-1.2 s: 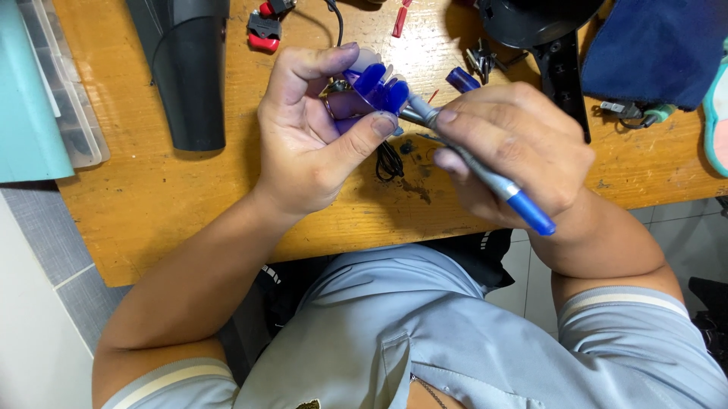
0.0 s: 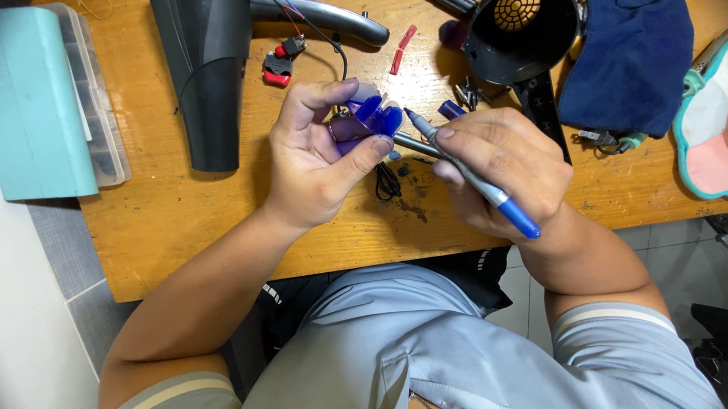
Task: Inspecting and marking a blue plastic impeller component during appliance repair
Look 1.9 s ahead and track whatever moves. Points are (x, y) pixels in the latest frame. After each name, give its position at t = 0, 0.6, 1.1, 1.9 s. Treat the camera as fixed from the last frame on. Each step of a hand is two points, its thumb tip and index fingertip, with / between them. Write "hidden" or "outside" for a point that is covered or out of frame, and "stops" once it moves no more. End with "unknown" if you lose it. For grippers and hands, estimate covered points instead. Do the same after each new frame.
gray and blue marker pen: (472, 174) (462, 185) stops
right hand: (441, 165)/(440, 138) (427, 175)/(426, 150) stops

